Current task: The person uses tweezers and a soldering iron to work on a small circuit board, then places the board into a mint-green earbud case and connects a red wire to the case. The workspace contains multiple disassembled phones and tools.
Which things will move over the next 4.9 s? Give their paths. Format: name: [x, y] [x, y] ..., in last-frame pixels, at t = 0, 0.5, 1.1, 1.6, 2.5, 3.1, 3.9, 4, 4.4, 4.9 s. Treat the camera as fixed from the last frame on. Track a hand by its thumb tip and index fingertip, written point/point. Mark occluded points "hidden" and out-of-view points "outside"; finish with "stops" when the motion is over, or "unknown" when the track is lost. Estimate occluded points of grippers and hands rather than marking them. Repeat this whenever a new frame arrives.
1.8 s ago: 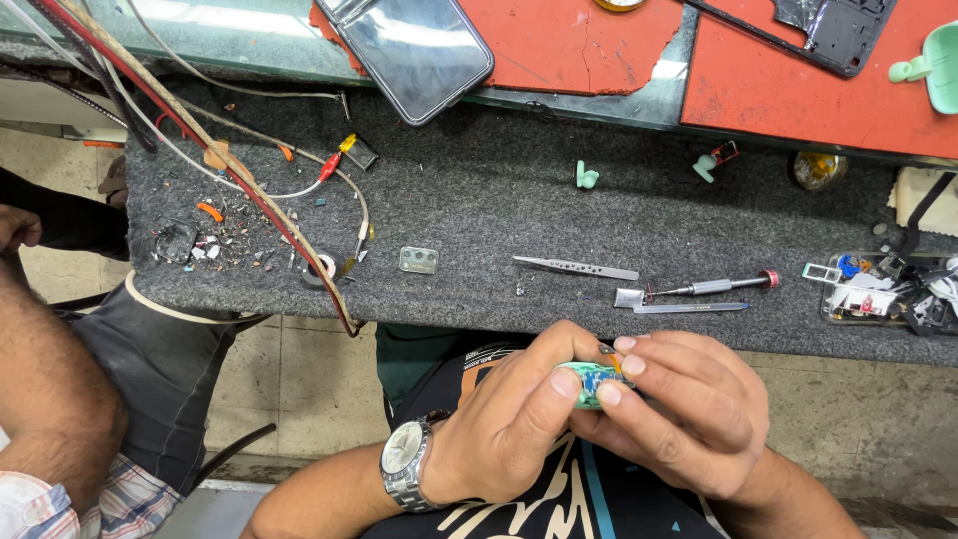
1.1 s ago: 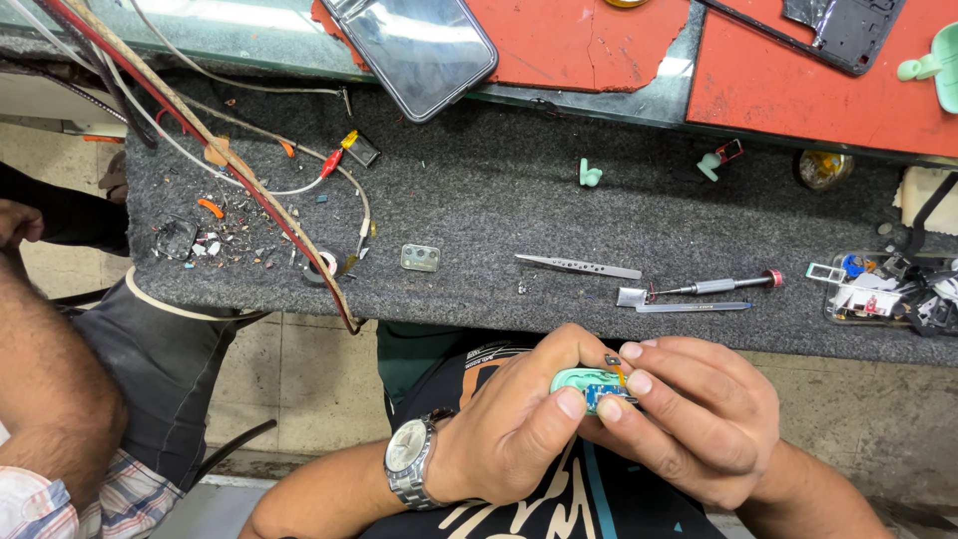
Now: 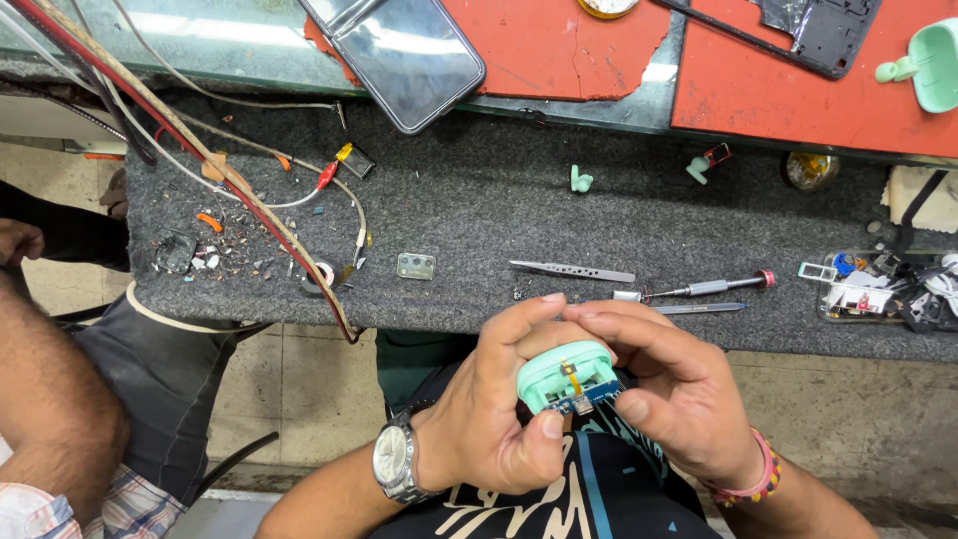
mint-green earbud case with circuit board: [567, 377] [569, 343] [555, 316] [555, 310] [564, 333] [556, 374] [554, 303] stops
mint-green earbud: [579, 180] [579, 180] [579, 180] [579, 180] [579, 180] [579, 189] [553, 317] [550, 321] [598, 316] [571, 317]
left hand: [560, 413]/[541, 303] [550, 371]/[512, 255] [538, 343]/[536, 284] [533, 329]/[531, 289] [529, 349]/[538, 314] [510, 386]/[519, 351] [528, 339]/[526, 306] stops
right hand: [622, 399]/[591, 327] [604, 377]/[602, 337] [569, 364]/[591, 330] [562, 347]/[594, 321] [614, 312]/[594, 286] [587, 202]/[587, 178] [571, 339]/[571, 304] [568, 343]/[567, 302] [608, 322]/[608, 294] [577, 335]/[588, 305]

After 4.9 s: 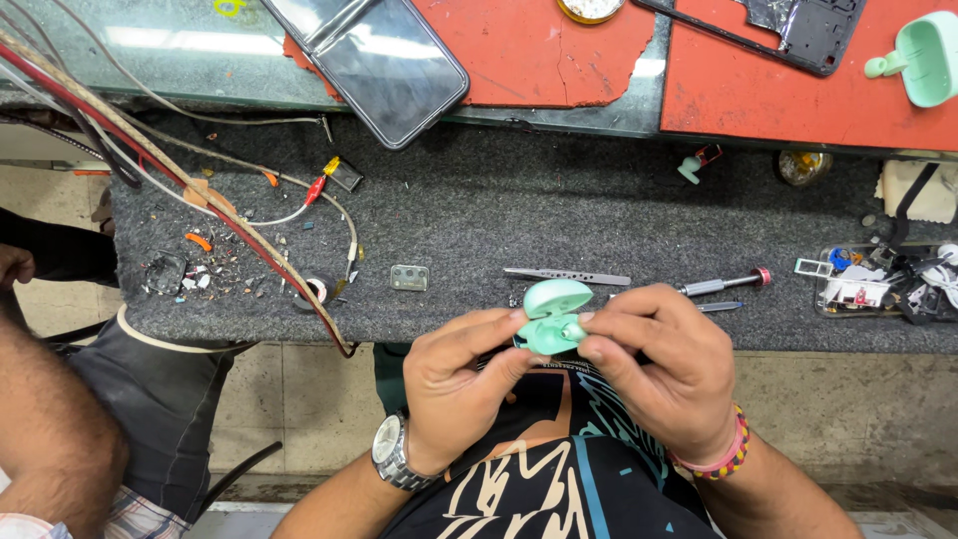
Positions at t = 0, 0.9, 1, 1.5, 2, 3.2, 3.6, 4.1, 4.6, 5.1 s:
mint-green earbud case with circuit board: [552, 317] [573, 379] [573, 381] [585, 416] [594, 433] [537, 394] [462, 391] [326, 368] [395, 395] [460, 385]
mint-green earbud: [573, 331] [603, 377] [603, 380] [617, 423] [621, 439] [552, 390] [476, 377] [325, 347] [397, 373] [464, 367]
red charging cable: [196, 195] [196, 195] [196, 195] [196, 195] [196, 195] [196, 195] [196, 195] [212, 218] [253, 231] [410, 255]
beige cable: [204, 190] [204, 190] [204, 190] [204, 190] [204, 190] [204, 190] [204, 190] [217, 217] [256, 236] [415, 269]
left hand: [527, 353]/[522, 320] [553, 438]/[546, 368] [554, 447]/[548, 377] [559, 482]/[561, 422] [560, 500]/[567, 438] [538, 445]/[530, 395] [459, 435]/[446, 384] [352, 401]/[296, 372] [423, 430]/[370, 402] [478, 422]/[441, 385]
right hand: [581, 349]/[591, 318] [586, 412]/[603, 346] [584, 413]/[602, 350] [597, 433]/[614, 392] [600, 453]/[619, 408] [561, 406]/[558, 368] [495, 417]/[482, 352] [348, 360]/[330, 334] [369, 367]/[365, 340] [543, 405]/[545, 368]

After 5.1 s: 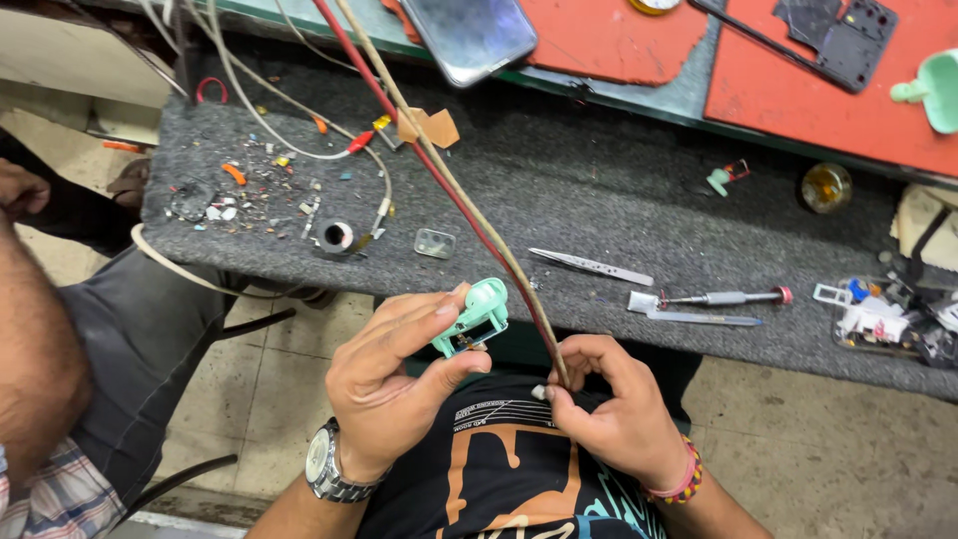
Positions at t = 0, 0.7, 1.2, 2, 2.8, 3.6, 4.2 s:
mint-green earbud case with circuit board: [474, 314] [496, 339] [505, 326] [520, 248] [526, 257] [551, 280] [550, 301]
mint-green earbud: [482, 296] [505, 319] [509, 310] [524, 236] [541, 250] [566, 287] [571, 309]
red charging cable: [442, 180] [464, 169] [410, 169] [351, 89] [349, 101] [361, 105] [365, 104]
beige cable: [451, 177] [473, 174] [452, 203] [387, 75] stops
left hand: [486, 366]/[457, 304] [500, 391]/[476, 324] [511, 381]/[486, 326] [526, 294]/[508, 242] [522, 305]/[526, 262] [527, 327]/[553, 299] [536, 346]/[553, 325]
right hand: [548, 391]/[555, 349] [581, 409]/[593, 343] [573, 406]/[568, 379] [536, 302]/[518, 307] [536, 308]/[521, 322] [546, 335]/[535, 343] [545, 345]/[527, 323]

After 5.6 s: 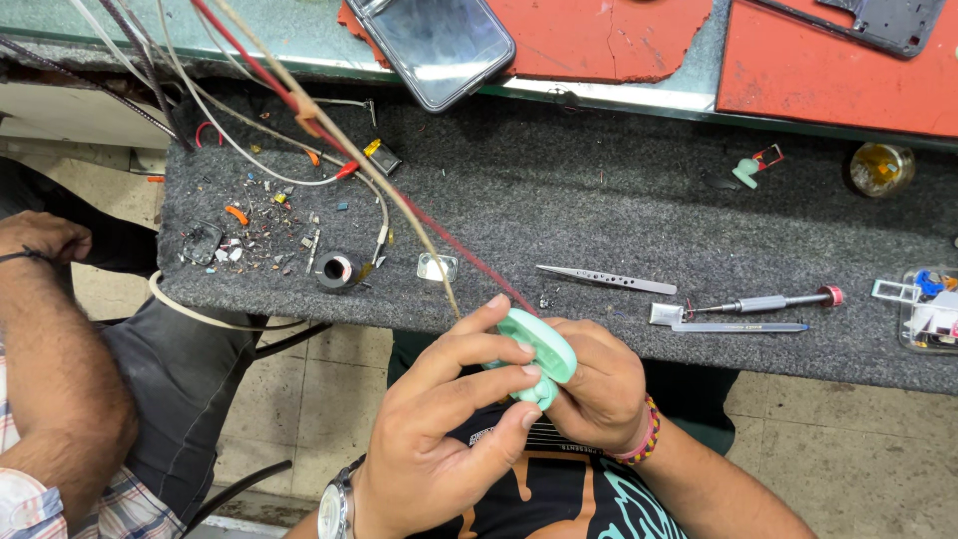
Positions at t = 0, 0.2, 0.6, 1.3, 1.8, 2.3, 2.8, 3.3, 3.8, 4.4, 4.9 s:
mint-green earbud case with circuit board: [534, 356] [528, 359] [524, 363] [541, 385] [550, 385] [540, 378] [570, 356] [552, 332] [550, 331] [579, 388] [568, 393]
mint-green earbud: [536, 392] [526, 394] [526, 401] [527, 412] [548, 411] hidden hidden hidden hidden hidden [585, 423]
red charging cable: [374, 172] [393, 171] [420, 170] [446, 176] [426, 176] [422, 173] [398, 174] [384, 165] [389, 152] [359, 172] [378, 185]
left hand: [529, 413]/[530, 378] [517, 413]/[521, 382] [510, 420]/[516, 389] [525, 444]/[505, 368] [540, 422]/[526, 370] [520, 413]/[508, 371] [539, 404]/[540, 340] [539, 361]/[534, 312] [512, 356]/[548, 309] [549, 410]/[559, 343] [523, 420]/[539, 379]
right hand: [525, 373]/[524, 352] [521, 374]/[523, 354] [527, 377]/[537, 359] [537, 385]/[550, 369] [531, 396]/[550, 369] [552, 381]/[554, 354] [563, 371]/[560, 348] [554, 356]/[546, 335] [577, 364]/[572, 304] [605, 423]/[599, 364] [627, 395]/[597, 366]

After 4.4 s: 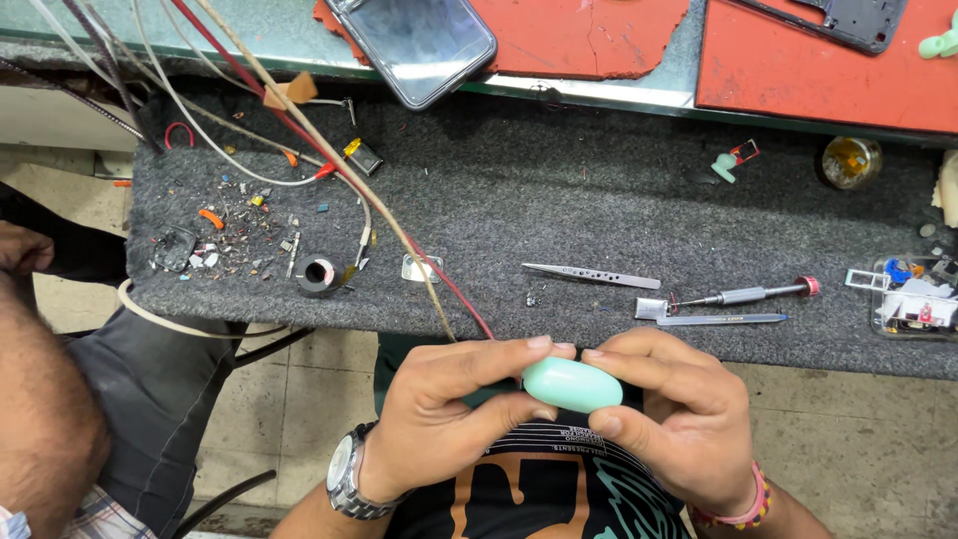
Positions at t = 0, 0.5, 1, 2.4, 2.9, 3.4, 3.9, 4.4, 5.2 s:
mint-green earbud case with circuit board: [572, 385] [561, 390] [555, 380] [546, 409] [546, 401] [545, 400] [549, 389] [542, 347] [577, 357]
mint-green earbud: hidden [579, 419] hidden [626, 387] [640, 379] [626, 396] hidden hidden [605, 366]
red charging cable: [344, 172] [364, 185] [349, 178] [326, 168] [327, 168] [325, 166] [331, 174] [332, 175] [317, 184]
left hand: [543, 408]/[551, 341] [517, 419]/[533, 378] [514, 409]/[539, 366] [495, 429]/[521, 386] [494, 421]/[520, 380] [493, 419]/[519, 379] [507, 414]/[532, 369] [502, 383]/[515, 326] [530, 394]/[551, 348]
right hand: [598, 418]/[590, 360] [619, 390]/[588, 362] [621, 457]/[567, 433] [646, 400]/[622, 360] [666, 376]/[620, 361] [649, 408]/[618, 370] [609, 445]/[574, 420] [568, 412]/[567, 367] [586, 398]/[617, 333]

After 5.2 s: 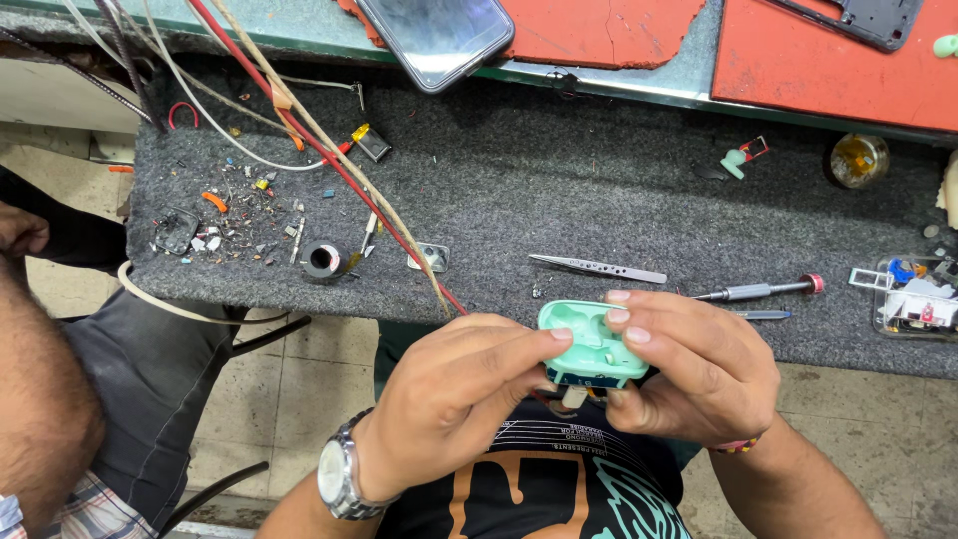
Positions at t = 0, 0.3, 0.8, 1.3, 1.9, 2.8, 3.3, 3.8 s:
mint-green earbud case with circuit board: [590, 344] [589, 340] [574, 303] [571, 283] [555, 285] [546, 273] [541, 251] [514, 221]
mint-green earbud: [618, 353] [617, 348] [599, 308] [592, 292] [579, 291] hidden hidden hidden
red charging cable: [332, 162] [331, 162] [309, 135] [300, 118] [292, 124] [292, 119] [307, 128] [274, 131]
left hand: [541, 381]/[565, 333] [549, 376]/[568, 330] [538, 333]/[554, 291] [538, 325]/[551, 276] [528, 319]/[536, 274] [524, 310]/[527, 258] [511, 276]/[523, 236] [491, 233]/[500, 191]
right hand: [598, 386]/[630, 321] [603, 376]/[630, 319] [582, 338]/[611, 286] [576, 319]/[606, 270] [576, 310]/[590, 279] [572, 302]/[577, 258] [581, 286]/[594, 242] [635, 286]/[643, 262]

